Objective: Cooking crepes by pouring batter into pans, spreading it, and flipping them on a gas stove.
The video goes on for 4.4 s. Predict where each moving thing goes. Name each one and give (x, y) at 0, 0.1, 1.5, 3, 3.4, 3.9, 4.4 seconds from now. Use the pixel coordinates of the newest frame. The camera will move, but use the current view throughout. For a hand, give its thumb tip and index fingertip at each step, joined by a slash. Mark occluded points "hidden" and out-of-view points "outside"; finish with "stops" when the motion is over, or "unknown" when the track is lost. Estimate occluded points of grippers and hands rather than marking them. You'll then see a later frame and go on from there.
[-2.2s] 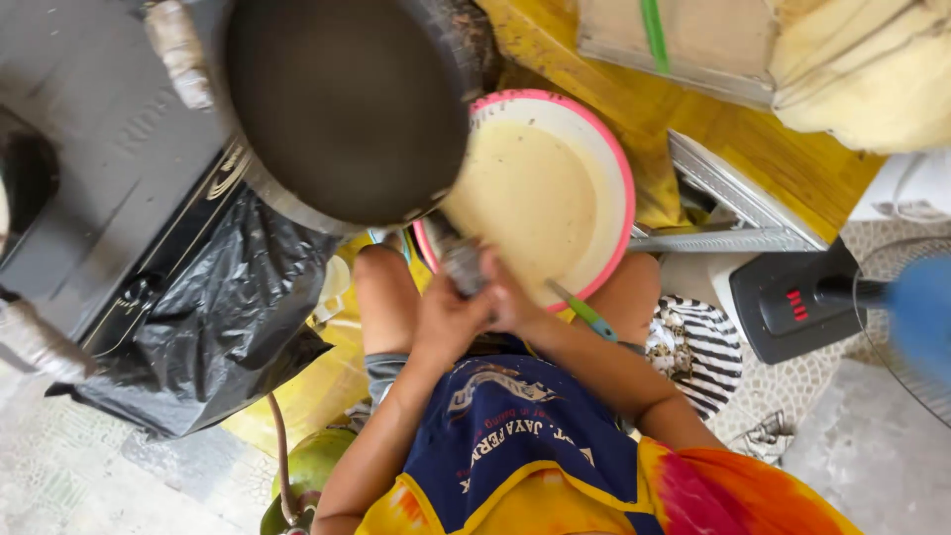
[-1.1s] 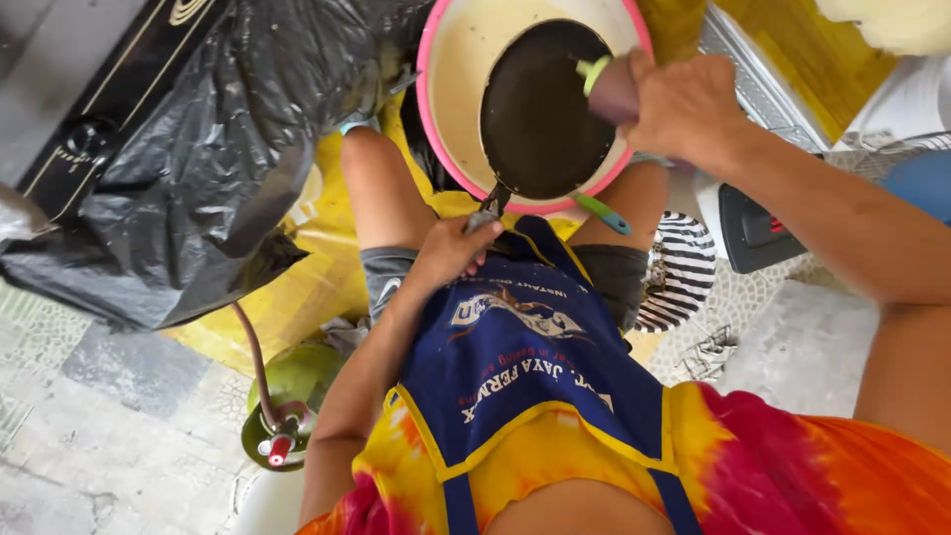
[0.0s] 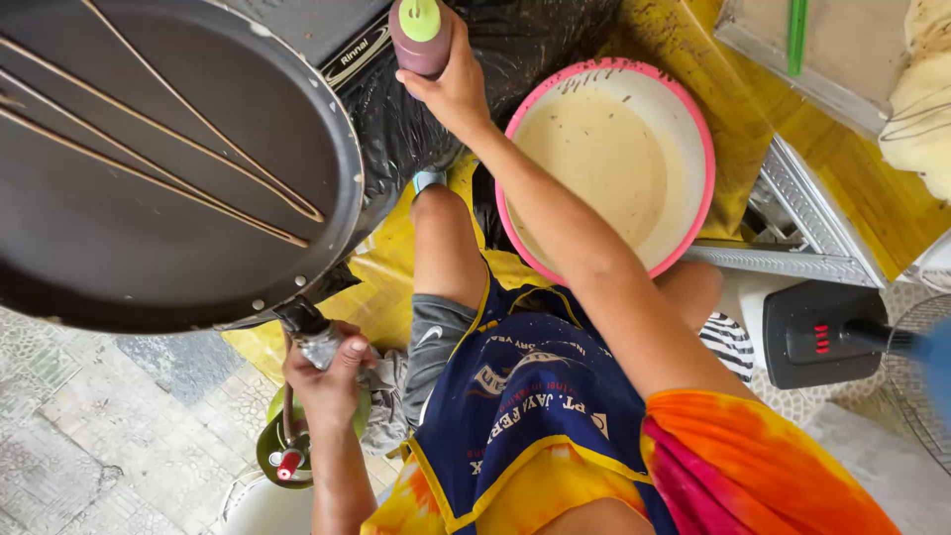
black frying pan with wrapped handle: (156, 160) (190, 162) (580, 147) (646, 187) (627, 167) (635, 213) (638, 180)
squeeze bottle of chocolate sauce with green cap: (421, 36) (427, 55) stops
ladle with green handle: hidden hidden (664, 192) (718, 205) (724, 213) (629, 269) (625, 277)
left hand: (364, 333)/(358, 336) (382, 333)/(380, 343) (532, 214)/(513, 241) (572, 283)/(557, 291) (558, 266)/(535, 272) (520, 244)/(514, 252) (526, 251)/(516, 245)
right hand: (400, 81)/(446, 11) (420, 105)/(469, 28) (743, 275)/(737, 241) (756, 304)/(779, 274) (761, 301)/(787, 278) (666, 308)/(660, 290) (632, 297)/(640, 275)

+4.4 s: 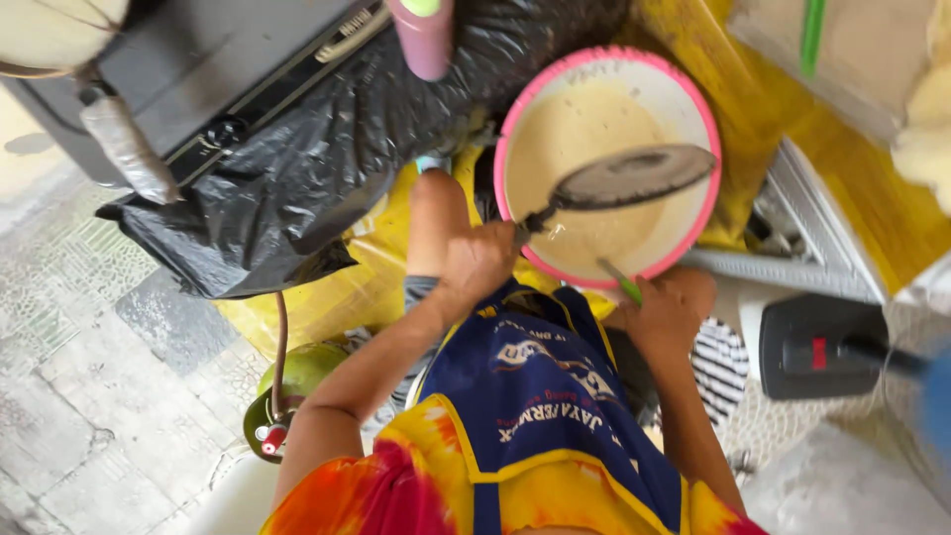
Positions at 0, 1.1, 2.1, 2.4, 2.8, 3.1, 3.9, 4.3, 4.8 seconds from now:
black frying pan with wrapped handle: (632, 177) outside outside stops
black frying pan with wrapped handle: hidden outside outside outside outside outside (490, 166) (610, 214) (516, 146)
squeeze bottle of chocolate sauce with green cap: (423, 33) (423, 33) (423, 33) (423, 33) (423, 33) (478, 80) (609, 196) (678, 308) (676, 152)
ladle with green handle: (617, 276) (635, 287) stops
left hand: (515, 242)/(504, 235) outside unknown
right hand: (620, 296)/(630, 275) outside (873, 262)/outside (868, 261)/outside outside (600, 171)/(532, 191) (560, 223)/(598, 155) (638, 327)/(668, 279) (655, 148)/(688, 103)

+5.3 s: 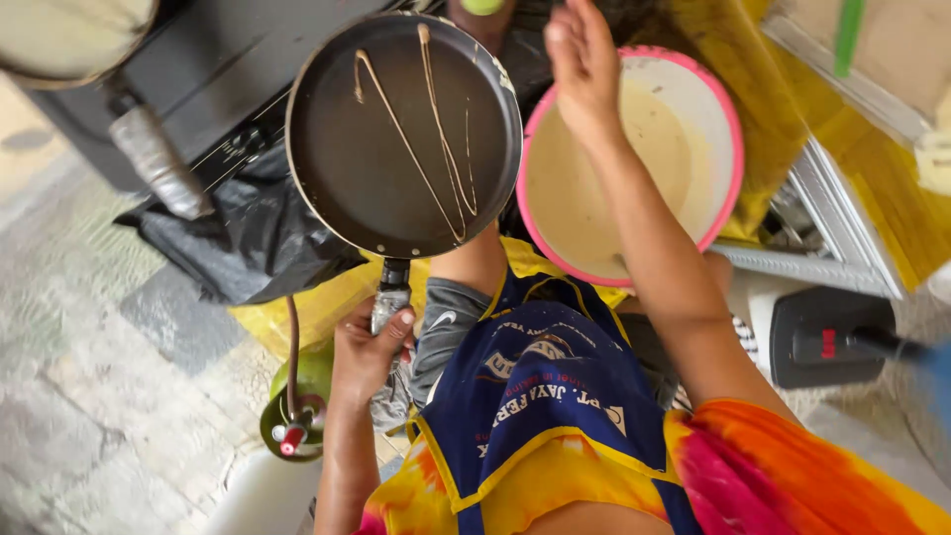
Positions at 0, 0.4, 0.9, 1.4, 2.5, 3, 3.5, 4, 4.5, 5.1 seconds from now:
black frying pan with wrapped handle: (404, 134) (633, 200) (724, 272) (630, 192) (639, 162) (596, 132) (633, 121) (671, 209) (699, 201) (712, 204)
ladle with green handle: (648, 286) (648, 286) (648, 285) (648, 284) (695, 209) (726, 157) (690, 208) (695, 229) (765, 211) (737, 195)
left hand: (410, 312)/(407, 327) (540, 334)/(523, 343) (606, 359)/(582, 362) (550, 298)/(531, 303) (566, 217)/(535, 238) (530, 233)/(534, 251) (587, 230)/(578, 240) (600, 264)/(575, 265) (603, 297)/(587, 298) (603, 301)/(588, 301)
right hand: (558, 32)/outside (912, 303)/(892, 294) (950, 447)/(917, 462) (670, 294)/(714, 273) (775, 311)/(779, 261) (787, 263)/(803, 214) (782, 320)/(778, 287) (748, 313)/(759, 286) (825, 327)/(844, 297) (801, 304)/(819, 269)

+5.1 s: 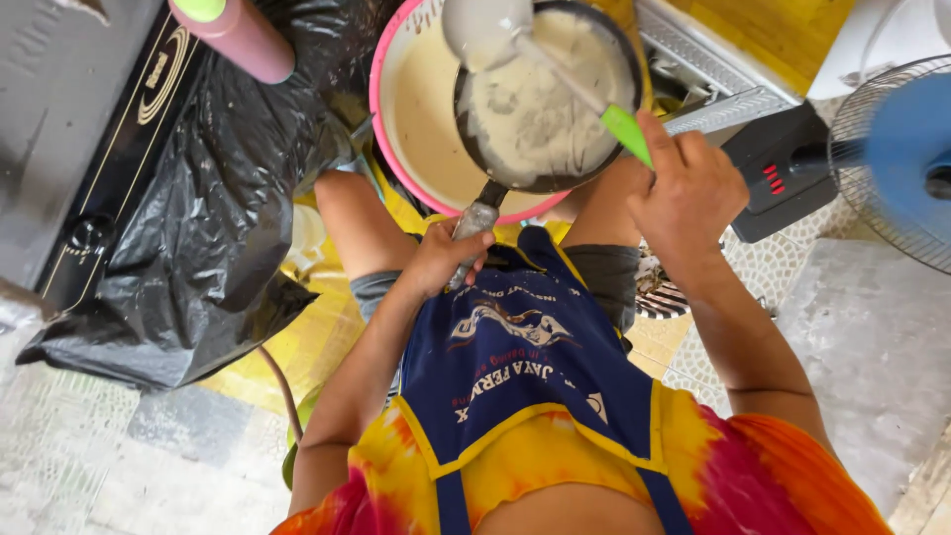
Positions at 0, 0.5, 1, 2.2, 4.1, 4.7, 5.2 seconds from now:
black frying pan with wrapped handle: (547, 97) (473, 87) (488, 111) outside hidden outside outside
black frying pan with wrapped handle: (21, 302) (21, 302) (21, 302) outside hidden (82, 115) (277, 145)
squeeze bottle of chocolate sauce with green cap: (235, 36) (235, 36) (235, 36) (235, 36) (235, 36) (235, 36) (408, 17)
ladle with green handle: (565, 77) (612, 67) (552, 191) (575, 195) stops
left hand: (493, 236)/(484, 242) (440, 215)/(421, 225) (415, 215)/(411, 205) outside/(27, 254) (379, 189)/(380, 192) (326, 260)/(294, 247) (357, 285)/(351, 312)
right hand: (653, 154)/(643, 112) (651, 139)/(672, 95) (581, 212)/(575, 194) outside outside (315, 136)/(326, 135) (378, 34)/outside

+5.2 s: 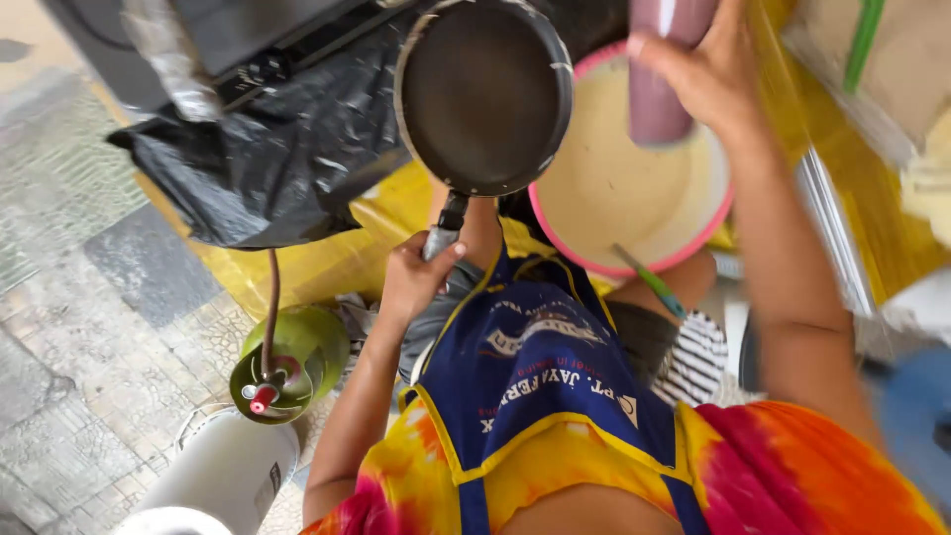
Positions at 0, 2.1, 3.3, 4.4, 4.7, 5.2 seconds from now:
black frying pan with wrapped handle: (483, 95) (764, 123) (807, 260) (622, 150) (638, 139) (650, 117)
squeeze bottle of chocolate sauce with green cap: (667, 67) outside stops
ladle with green handle: (643, 275) (643, 275) hidden (702, 235) (721, 250) (725, 187)
green plastic spatula: (863, 42) (882, 191) (810, 365) hidden hidden hidden
left hand: (464, 249)/(442, 270) (659, 205)/(644, 210) (673, 305)/(655, 307) (543, 225)/(514, 239) (543, 200)/(510, 191) (575, 169)/(556, 185)
right hand: (631, 63)/outside (873, 209)/(900, 185) (768, 397)/(797, 390) (748, 280)/(743, 273) (793, 324)/(790, 282) (771, 289)/(791, 252)

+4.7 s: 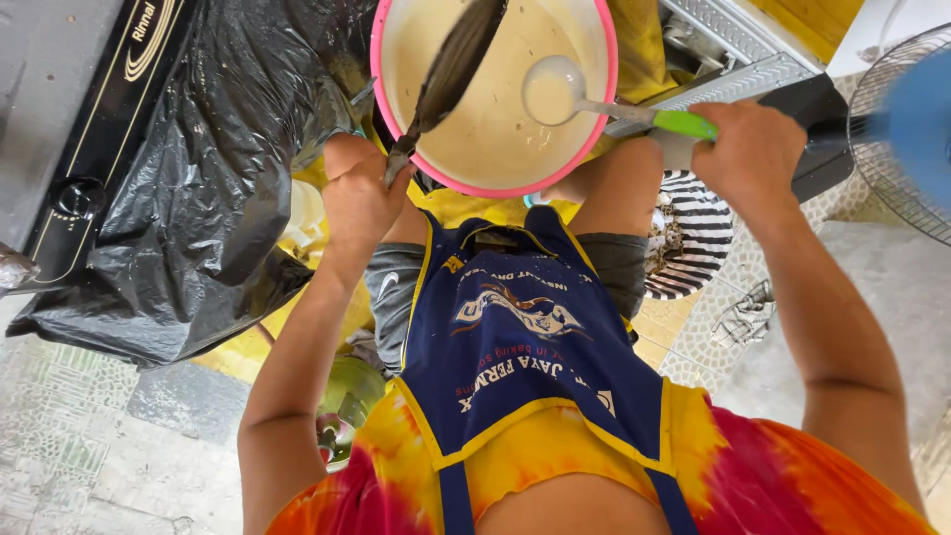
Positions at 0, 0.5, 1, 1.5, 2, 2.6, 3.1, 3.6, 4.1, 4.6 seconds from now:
black frying pan with wrapped handle: (461, 59) (450, 33) (462, 26) (533, 69) (546, 60) (497, 48) (490, 49) (491, 41) (523, 96) (465, 50)
ladle with green handle: (617, 111) (564, 52) (560, 33) (599, 61) (648, 79) (644, 79) (616, 78) (632, 83) (549, 166) hidden
left hand: (413, 171)/(379, 181) (415, 126)/(413, 151) (453, 164)/(461, 176) (482, 138)/(474, 163) (485, 172)/(471, 192) (450, 166)/(425, 154) (443, 166)/(425, 177) (448, 160)/(432, 174) (427, 181)/(425, 179) (438, 176)/(420, 174)
right hand: (713, 145)/(691, 105) (658, 128)/(647, 81) (665, 125)/(651, 77) (663, 148)/(665, 107) (699, 175)/(708, 137) (685, 160)/(692, 128) (653, 170)/(667, 131) (666, 173)/(682, 142) (580, 191)/(576, 173) (468, 155)/(482, 144)

